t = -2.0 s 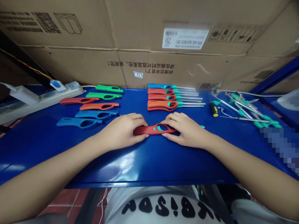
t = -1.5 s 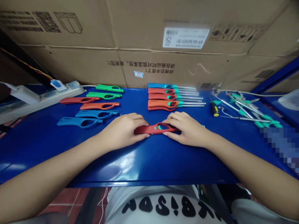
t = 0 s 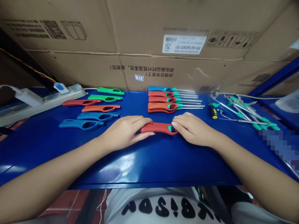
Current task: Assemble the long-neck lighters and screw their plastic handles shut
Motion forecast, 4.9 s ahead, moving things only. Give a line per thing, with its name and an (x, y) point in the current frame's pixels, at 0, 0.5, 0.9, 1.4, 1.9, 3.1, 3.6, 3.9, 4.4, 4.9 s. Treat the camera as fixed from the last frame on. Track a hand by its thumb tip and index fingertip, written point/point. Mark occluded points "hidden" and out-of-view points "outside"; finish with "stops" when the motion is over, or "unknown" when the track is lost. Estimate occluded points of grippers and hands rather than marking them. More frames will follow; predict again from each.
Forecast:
red long-neck lighter: (161, 128) (160, 132) (161, 131) (161, 129) (160, 123) (162, 129) (164, 135) (169, 136) (163, 138) (162, 139)
black and yellow screwdriver: (213, 111) (213, 111) (213, 111) (213, 111) (213, 111) (213, 111) (213, 107) (226, 88) (144, 120) (141, 121)
left hand: (153, 134)/(152, 123) (155, 137)/(150, 136) (154, 137)/(153, 134) (153, 134)/(149, 131) (150, 129)/(145, 130) (155, 135)/(155, 132) (148, 140)/(153, 132) (148, 144)/(155, 136) (152, 145)/(157, 137) (151, 145)/(158, 137)
right hand: (172, 125)/(177, 133) (166, 135)/(163, 133) (167, 136)/(167, 132) (170, 135)/(166, 122) (179, 125)/(178, 122) (171, 131)/(174, 130) (205, 109)/(211, 106) (216, 94)/(216, 89) (149, 120)/(143, 119) (146, 119)/(142, 119)

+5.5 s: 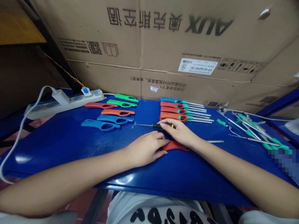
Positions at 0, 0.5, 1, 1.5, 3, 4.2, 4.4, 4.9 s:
red long-neck lighter: (176, 146) (175, 146) (180, 144) (175, 145) (183, 143) stops
black and yellow screwdriver: (160, 126) (159, 126) (167, 121) (162, 129) (196, 116) (198, 119) (199, 120) (207, 123)
small screw: hidden hidden (142, 116) (137, 126) (163, 130) (167, 134) (167, 135) (174, 146)
left hand: (165, 152)/(170, 145) (165, 152)/(169, 146) (167, 152)/(171, 144) (166, 151)/(171, 144) (165, 132)/(169, 131) (168, 137)/(171, 137) (168, 138)/(170, 138) (173, 151)/(174, 150)
right hand: (160, 124)/(156, 126) (160, 123)/(157, 125) (173, 118)/(168, 121) (164, 127)/(160, 129) (201, 105)/(196, 112) (202, 107)/(197, 113) (200, 109)/(196, 115) (187, 130)/(200, 105)

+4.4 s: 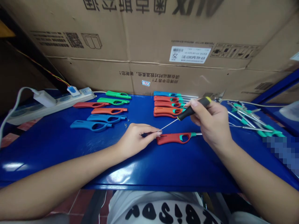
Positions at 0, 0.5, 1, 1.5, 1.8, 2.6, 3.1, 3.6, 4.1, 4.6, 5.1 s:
black and yellow screwdriver: (187, 113) (189, 117) (184, 118) (181, 118) (181, 120) (173, 117) (168, 117) (172, 120) (170, 119) (176, 120) (172, 123)
small screw: (158, 131) (165, 142) (162, 142) (161, 137) (161, 137) (162, 139) (162, 141) (165, 140) stops
left hand: (160, 134)/(163, 134) (166, 146)/(168, 145) (167, 152)/(169, 136) (161, 145)/(166, 134) (160, 145)/(166, 136) (162, 147)/(163, 139) (163, 149)/(164, 141) stops
right hand: (191, 101)/(188, 108) (176, 125)/(188, 96) (174, 127)/(180, 99) (172, 126)/(179, 101) (171, 128)/(176, 104) (166, 129)/(167, 102) (164, 118)/(158, 102) (171, 116)/(163, 101) (168, 120)/(160, 104) (172, 118)/(167, 106) (175, 119)/(164, 106)

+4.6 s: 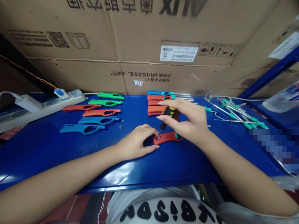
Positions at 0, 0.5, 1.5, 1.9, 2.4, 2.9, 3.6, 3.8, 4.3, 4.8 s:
red long-neck lighter: (170, 138) (168, 138) (170, 136) (164, 139) (165, 138) (168, 137) (165, 138) (165, 137) (162, 139) (161, 140)
black and yellow screwdriver: (167, 118) (163, 121) (169, 118) (165, 123) (168, 120) (167, 121) (165, 122) (164, 123) (164, 125) (162, 125)
small screw: (158, 138) (159, 137) (163, 137) (168, 137) (165, 137) (164, 138) (164, 137) (164, 137) hidden hidden
right hand: (163, 116)/(158, 104) (166, 116)/(155, 105) (164, 114)/(159, 103) (168, 123)/(151, 113) (161, 125)/(157, 112) (167, 118)/(158, 108) (163, 121)/(153, 109) (163, 123)/(152, 112) (160, 127)/(151, 120) (162, 124)/(152, 124)

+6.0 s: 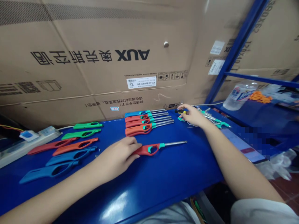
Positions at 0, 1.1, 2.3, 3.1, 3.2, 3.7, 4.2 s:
red long-neck lighter: (149, 149) (141, 111) (137, 113) stops
black and yellow screwdriver: (181, 112) (178, 120) (172, 122) stops
green plastic handle half: (88, 126) (88, 126) (91, 127) (126, 140) (136, 154) (136, 152) (138, 151)
left hand: (138, 153)/(144, 149) (135, 113)/(137, 112) (95, 127)/(95, 126) (125, 143)/(124, 144) (136, 156)/(134, 157) (130, 159)/(134, 148) (132, 158)/(134, 151)
right hand: (182, 114)/(177, 110) (180, 119)/(174, 119) (169, 116)/(166, 114) (155, 137)/(148, 135) (147, 155)/(143, 149) (149, 147)/(154, 148) (148, 154)/(151, 146)

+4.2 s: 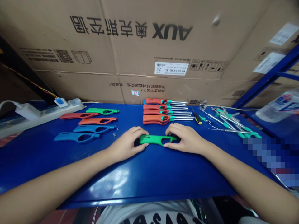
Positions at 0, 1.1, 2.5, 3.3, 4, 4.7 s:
green plastic handle half: (156, 139) (158, 133) (156, 135) (149, 134) (152, 132) (152, 132)
green plastic handle half: hidden (157, 139) (157, 147) (145, 145) (150, 145) (150, 145)
metal igniter part with white wire: hidden hidden hidden (186, 103) (160, 134) (160, 138)
left hand: (148, 144)/(150, 138) (148, 142)/(149, 129) (147, 151)/(149, 146) (135, 149)/(135, 146) (142, 141)/(149, 131) (145, 142)/(150, 137)
right hand: (165, 145)/(168, 137) (170, 130)/(170, 135) unknown

